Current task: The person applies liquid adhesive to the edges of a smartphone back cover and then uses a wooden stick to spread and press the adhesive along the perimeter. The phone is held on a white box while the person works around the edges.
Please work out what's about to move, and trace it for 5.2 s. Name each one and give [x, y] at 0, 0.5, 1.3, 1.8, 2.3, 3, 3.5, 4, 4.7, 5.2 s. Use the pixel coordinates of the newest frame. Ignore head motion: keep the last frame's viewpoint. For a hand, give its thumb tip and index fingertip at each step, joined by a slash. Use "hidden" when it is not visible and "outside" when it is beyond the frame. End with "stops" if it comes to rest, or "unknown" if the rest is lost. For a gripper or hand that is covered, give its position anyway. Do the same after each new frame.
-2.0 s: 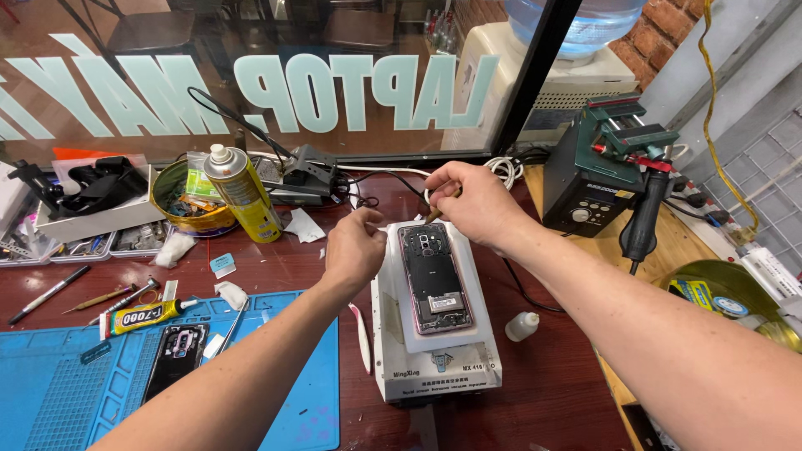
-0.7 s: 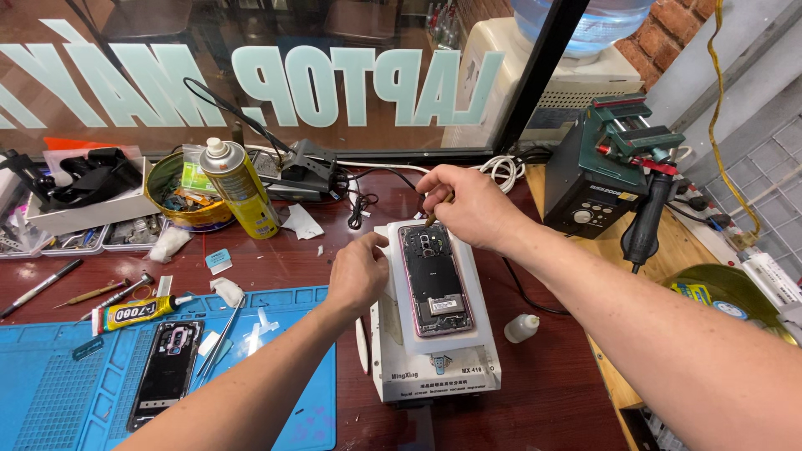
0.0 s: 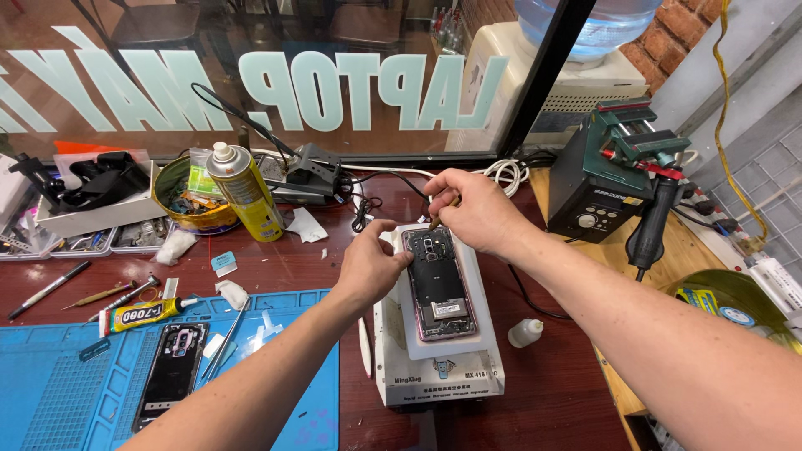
small brass-colored screwdriver: [444, 212] [436, 216] [440, 203] [491, 224] [498, 254] [465, 274] [456, 273] [459, 276] [454, 276] [440, 280]
left hand: [411, 257]/[393, 226] [410, 256]/[390, 230] [408, 232]/[416, 199] [420, 243]/[450, 209] [404, 267]/[401, 244] [427, 320]/[414, 264] [420, 320]/[410, 263] [422, 324]/[410, 266] stops
right hand: [445, 211]/[429, 196] [426, 204]/[424, 195] [442, 206]/[423, 197] [487, 219]/[480, 210] [494, 247]/[487, 230] [459, 272]/[454, 248] [452, 268]/[450, 249] [455, 268]/[452, 251] [453, 268]/[447, 251] [426, 259]/[431, 251]

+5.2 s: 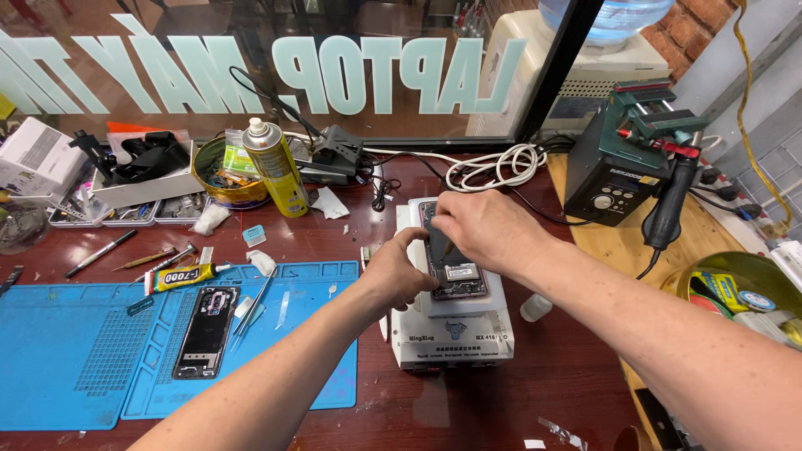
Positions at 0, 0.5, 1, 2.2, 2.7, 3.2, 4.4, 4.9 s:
small brass-colored screwdriver: [451, 243] [453, 238] hidden hidden [446, 247] hidden [504, 250] [514, 246]
left hand: [437, 288]/[426, 238] [435, 287]/[427, 238] [435, 288]/[423, 231] [436, 288]/[428, 238] [437, 269]/[429, 246] [429, 272]/[430, 257] [446, 264]/[458, 253] [386, 226]/[384, 207]
right hand: [437, 222]/[442, 217] [436, 229]/[440, 219] [440, 241]/[413, 239] [432, 229]/[412, 225] [440, 233]/[430, 226] [446, 238]/[442, 228] [501, 243]/[496, 228] [504, 239]/[497, 231]

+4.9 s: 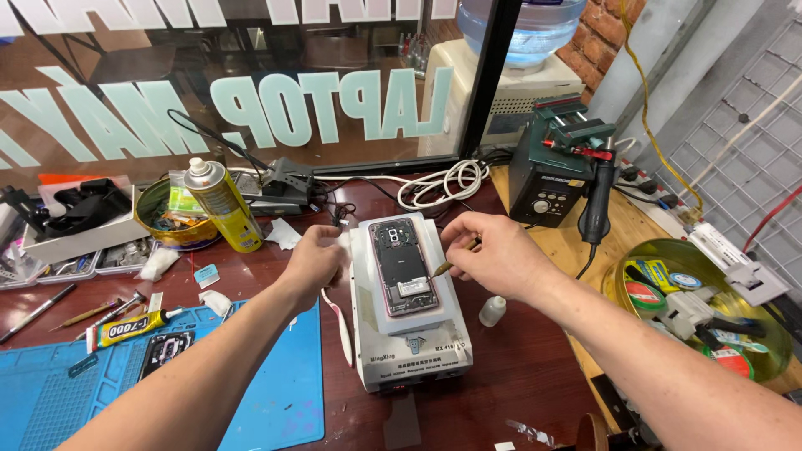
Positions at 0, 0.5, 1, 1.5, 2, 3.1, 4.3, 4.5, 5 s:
small brass-colored screwdriver: [457, 258] [429, 252] [410, 258] [387, 258] [381, 254] [385, 245] stops
left hand: [340, 251]/[337, 233] [357, 265]/[357, 248] [364, 261]/[361, 248] [383, 296]/[379, 276] [385, 295]/[378, 280] [385, 297]/[380, 278] [385, 295]/[380, 280] [383, 295]/[379, 278] [372, 289]/[373, 267]
right hand: [447, 253]/[441, 245] [428, 253]/[414, 237] [405, 260]/[394, 245] [382, 252]/[381, 240] [371, 261]/[355, 246] [365, 253]/[375, 247] [378, 254]/[368, 241] [380, 254]/[375, 243] [393, 254]/[376, 249]

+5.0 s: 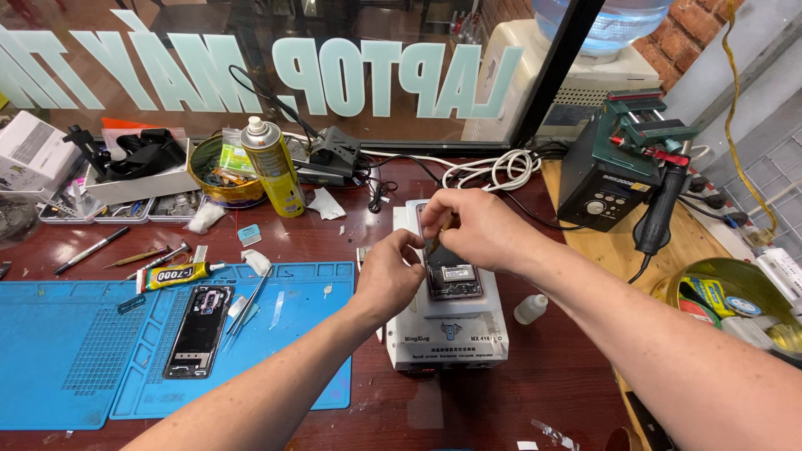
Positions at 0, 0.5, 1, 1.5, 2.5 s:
small brass-colored screwdriver: [440, 228] [458, 213] [453, 217] [442, 217] hidden
left hand: [419, 268]/[421, 247] [407, 247]/[411, 236] [387, 254]/[387, 254] [400, 251]/[401, 228] [428, 258]/[409, 230]
right hand: [449, 235]/[431, 228] [455, 214]/[451, 203] [454, 216]/[448, 203] [446, 218]/[429, 207] [414, 210]/[409, 199]

